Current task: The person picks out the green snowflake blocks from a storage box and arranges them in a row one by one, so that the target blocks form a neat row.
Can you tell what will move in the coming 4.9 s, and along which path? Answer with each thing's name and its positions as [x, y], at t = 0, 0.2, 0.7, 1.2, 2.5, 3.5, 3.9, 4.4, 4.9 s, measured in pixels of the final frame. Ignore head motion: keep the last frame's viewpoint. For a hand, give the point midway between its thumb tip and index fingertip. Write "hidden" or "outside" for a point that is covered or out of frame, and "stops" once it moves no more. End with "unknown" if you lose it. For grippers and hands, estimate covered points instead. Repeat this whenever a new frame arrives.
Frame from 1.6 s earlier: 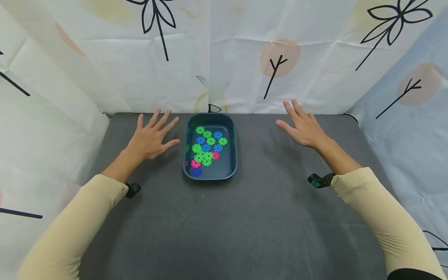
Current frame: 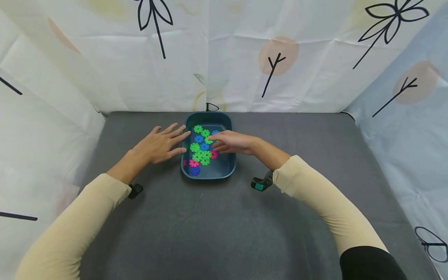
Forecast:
green snowflake block: [206, 155] [206, 155] [198, 156] [190, 158] hidden [209, 153] [235, 137] [253, 136] [249, 136]
right hand: [208, 138] [204, 141] [197, 147] [191, 150] [185, 154] [210, 149] [237, 135] [256, 135] [252, 136]

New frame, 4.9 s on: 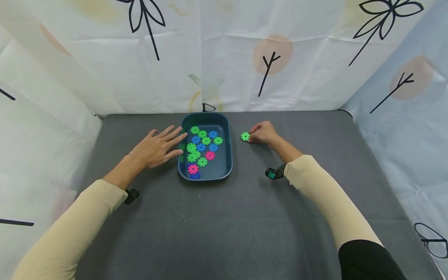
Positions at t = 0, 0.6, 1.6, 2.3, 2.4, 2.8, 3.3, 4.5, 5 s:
green snowflake block: [193, 157] [193, 157] [193, 157] [193, 157] [193, 157] [193, 157] [188, 161] [186, 169] [195, 170]
right hand: [249, 136] [245, 134] [234, 119] [200, 138] [198, 140] [192, 147] [188, 154] [182, 169] [193, 165]

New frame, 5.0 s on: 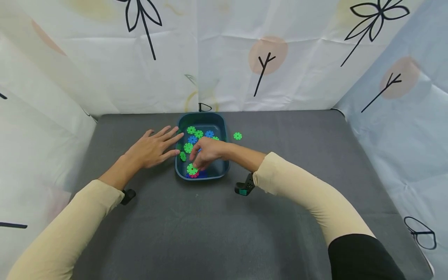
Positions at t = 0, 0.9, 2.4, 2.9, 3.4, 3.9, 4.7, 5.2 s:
green snowflake block: [193, 169] [239, 139] [247, 136] stops
right hand: [190, 164] [241, 137] [251, 132] [251, 130] [235, 118] [208, 132] [187, 149] [182, 153]

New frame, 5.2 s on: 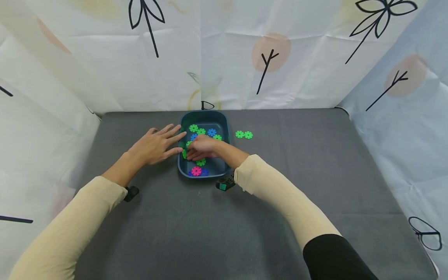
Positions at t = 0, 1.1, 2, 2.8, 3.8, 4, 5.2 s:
green snowflake block: [184, 154] [185, 151] [218, 144] [259, 133] stops
right hand: [185, 151] [184, 149] [219, 141] [263, 131] [262, 133] [262, 130] [203, 140]

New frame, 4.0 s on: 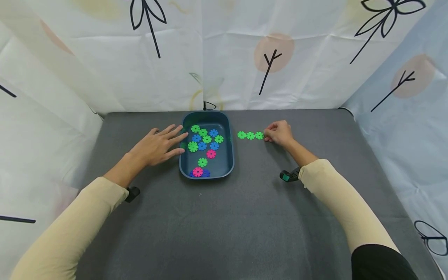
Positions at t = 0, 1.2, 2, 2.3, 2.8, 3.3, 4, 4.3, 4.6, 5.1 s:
green snowflake block: [202, 162] [202, 162] [198, 164] [192, 167] [188, 170] [186, 169] [190, 171] [199, 171] [213, 170] [252, 148]
right hand: [264, 131] [205, 141] [195, 154] [192, 157] [187, 161] [183, 164] [190, 165] [198, 164] [213, 162] [254, 141]

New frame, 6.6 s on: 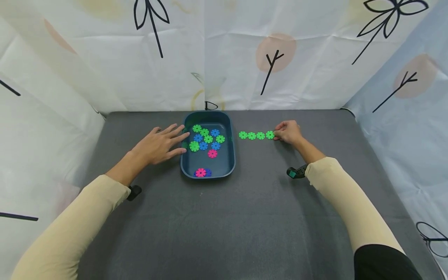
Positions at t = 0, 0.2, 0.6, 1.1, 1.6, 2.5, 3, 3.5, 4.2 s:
right hand: [275, 132] [275, 132] [274, 132] [268, 117] [228, 112] [195, 139] [194, 143] [187, 148] [185, 150]

